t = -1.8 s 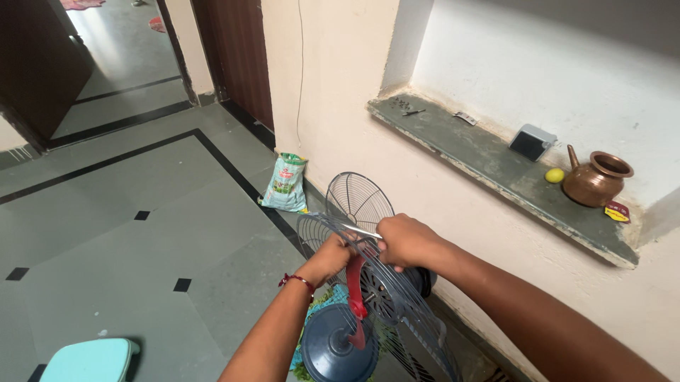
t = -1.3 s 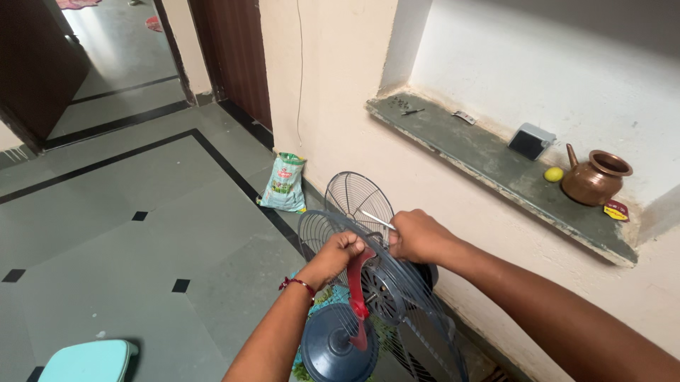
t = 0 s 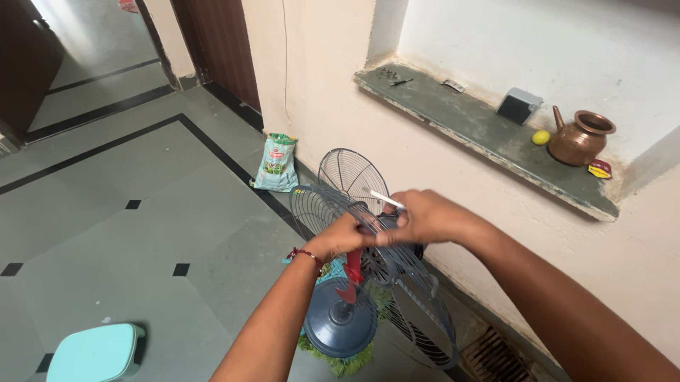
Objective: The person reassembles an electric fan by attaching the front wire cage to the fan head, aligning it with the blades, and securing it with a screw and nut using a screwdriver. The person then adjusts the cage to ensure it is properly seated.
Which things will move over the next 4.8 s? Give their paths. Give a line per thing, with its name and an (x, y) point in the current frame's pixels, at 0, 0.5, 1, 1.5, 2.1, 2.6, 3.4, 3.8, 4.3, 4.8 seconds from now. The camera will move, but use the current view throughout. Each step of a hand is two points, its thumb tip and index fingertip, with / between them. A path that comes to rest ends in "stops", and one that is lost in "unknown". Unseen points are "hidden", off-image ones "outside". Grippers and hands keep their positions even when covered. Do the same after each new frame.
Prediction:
green-handled screwdriver: (395, 203) (388, 231) (389, 220) (395, 237) (375, 217) (372, 218) (379, 221) (393, 232) (301, 134) (338, 128)
pedestal fan with red blades: (377, 260) (380, 266) (379, 259) (385, 259) (385, 267) (389, 282) (387, 266) (398, 275) stops
left hand: (380, 243)/(379, 235) (381, 244)/(385, 236) (357, 243)/(350, 224) (321, 245)/(322, 225) (351, 240)/(343, 226) (369, 246)/(370, 235) (383, 297)/(399, 287) (325, 240)/(350, 246) (276, 156)/(288, 142) (278, 105)/(285, 92)
right hand: (381, 247)/(392, 216) (401, 270)/(381, 228) (370, 264)/(388, 234) (353, 201)/(367, 191) (370, 255)/(377, 227) (372, 247)/(375, 229) (358, 257)/(382, 223) (390, 207)/(399, 193) (288, 130)/(294, 138) (337, 106)/(329, 116)

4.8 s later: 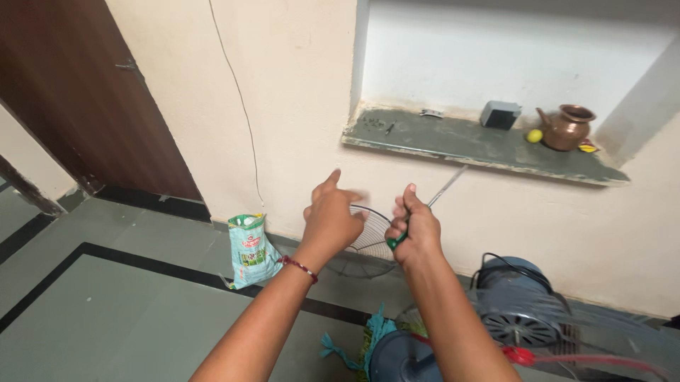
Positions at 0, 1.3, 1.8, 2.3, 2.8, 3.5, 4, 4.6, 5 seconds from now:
front wire fan cage: (367, 246) (361, 226) (364, 254) (362, 253) (361, 257) (349, 201) (304, 185) (297, 212) (364, 311)
green-handled screwdriver: (423, 210) (412, 250) (405, 262) (386, 258) (392, 257) (399, 178) (398, 173) (432, 221) (564, 363)
left hand: (368, 217)/(361, 198) (347, 206)/(348, 207) (345, 241)/(342, 234) (346, 256)/(346, 243) (337, 263)/(342, 254) (311, 181)/(311, 179) (299, 131)/(296, 130) (285, 138)/(301, 142) (353, 212)/(368, 224)
right hand: (412, 188)/(401, 200) (400, 242)/(404, 243) (398, 254)/(401, 254) (385, 256)/(388, 246) (387, 258)/(390, 255) (384, 174)/(392, 174) (379, 163)/(390, 165) (400, 198)/(411, 203) (507, 322)/(529, 323)

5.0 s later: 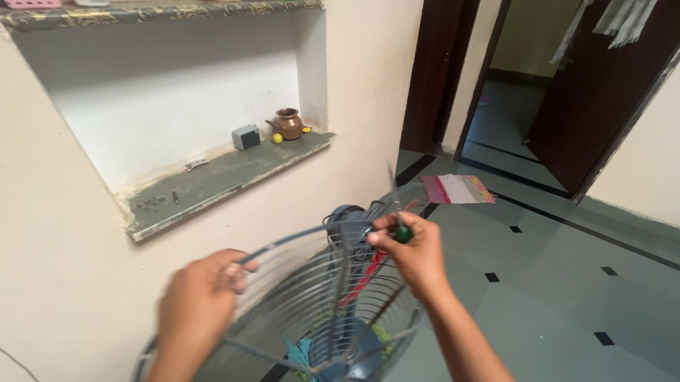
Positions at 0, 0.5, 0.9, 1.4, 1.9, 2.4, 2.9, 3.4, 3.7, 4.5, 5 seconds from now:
front wire fan cage: (308, 316) (415, 300) (406, 276) (407, 258) (405, 244) (405, 248) (399, 243) (399, 264) (395, 254) (391, 240) (393, 240)
green-handled screwdriver: (402, 229) (477, 234) (452, 212) (435, 197) (430, 186) (440, 194) (455, 193) (447, 210) (442, 210) (432, 198) (432, 200)
left hand: (235, 263)/(251, 263) (357, 265)/(366, 264) (368, 249)/(376, 248) (372, 241)/(377, 231) (371, 241)/(373, 229) (376, 227)/(377, 222) (329, 272)/(322, 268) (333, 257)/(328, 246) (336, 252)/(329, 235) (343, 248)/(328, 232) (342, 256)/(342, 235)
right hand: (371, 237)/(377, 228) (449, 235)/(458, 232) (433, 212)/(438, 201) (424, 202)/(427, 199) (417, 193)/(418, 189) (427, 198)/(428, 199) (439, 196)/(439, 196) (434, 211)/(435, 212) (429, 208)/(430, 209) (418, 197)/(419, 196) (418, 198)/(420, 196)

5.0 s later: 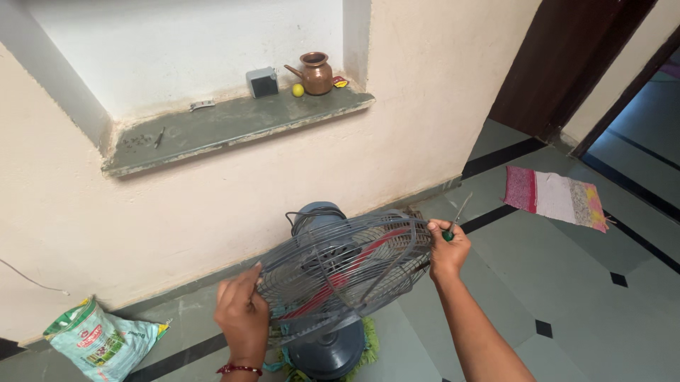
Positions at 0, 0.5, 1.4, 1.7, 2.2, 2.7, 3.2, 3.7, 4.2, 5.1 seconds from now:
front wire fan cage: (348, 281) (346, 284) (274, 316) (283, 314) (270, 337) outside outside (3, 271) (55, 205) (73, 197)
green-handled screwdriver: (448, 233) (442, 234) (394, 274) (366, 287) (338, 306) outside outside (113, 154) (121, 118) (124, 106)
left hand: (249, 290)/(256, 264) (249, 288)/(259, 267) (248, 286)/(260, 271) (245, 290)/(259, 276) (218, 314)/(230, 298) (56, 358)/(66, 341) outside outside outside/(12, 185) (33, 179)/(41, 183)
right hand: (429, 224)/(433, 222) (426, 223)/(431, 221) (380, 247)/(387, 240) (354, 267)/(357, 251) (345, 274)/(348, 270) (170, 309)/(179, 303) (42, 264)/(66, 269) (179, 150)/(182, 146) (186, 152)/(189, 145) (189, 141)/(191, 138)

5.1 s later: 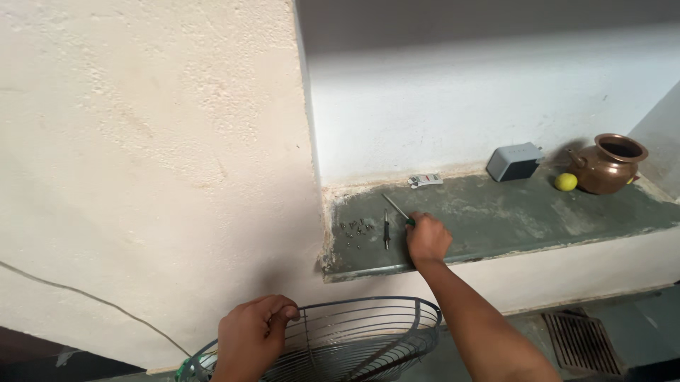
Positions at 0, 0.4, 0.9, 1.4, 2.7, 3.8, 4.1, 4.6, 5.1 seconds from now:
front wire fan cage: (335, 345) (333, 348) (333, 347) (330, 350) (311, 353) (296, 354) (289, 358) outside outside
left hand: (290, 306)/(295, 309) (294, 310)/(299, 311) (294, 313)/(299, 314) (292, 313)/(297, 314) (283, 309)/(287, 314) (275, 310)/(278, 313) (276, 301)/(282, 310) (271, 313)/(279, 321) outside
right hand: (409, 225)/(412, 219) (382, 228)/(383, 220) (360, 233)/(357, 225) (367, 235)/(362, 225) (384, 211)/(382, 210) (383, 214)/(388, 216) (401, 206)/(397, 216) (445, 254)/(432, 254) outside

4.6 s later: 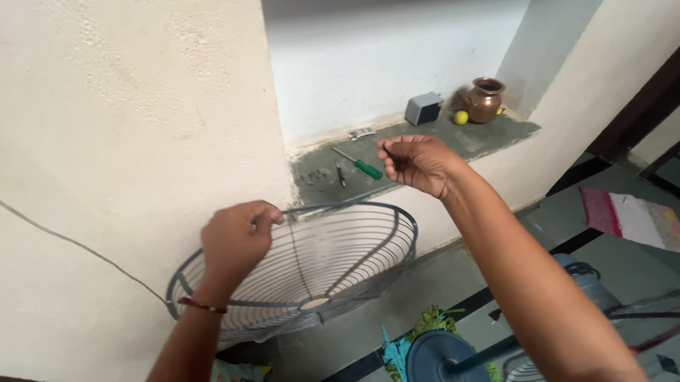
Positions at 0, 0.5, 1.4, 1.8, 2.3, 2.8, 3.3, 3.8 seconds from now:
front wire fan cage: (308, 271) (350, 353) outside outside outside outside outside (669, 362)
left hand: (274, 210)/(280, 218) (289, 277)/(290, 279) outside outside outside outside outside/(616, 381) (616, 374)/(621, 370)
right hand: (390, 142)/(382, 146) (499, 193)/(488, 203) outside outside outside outside outside outside

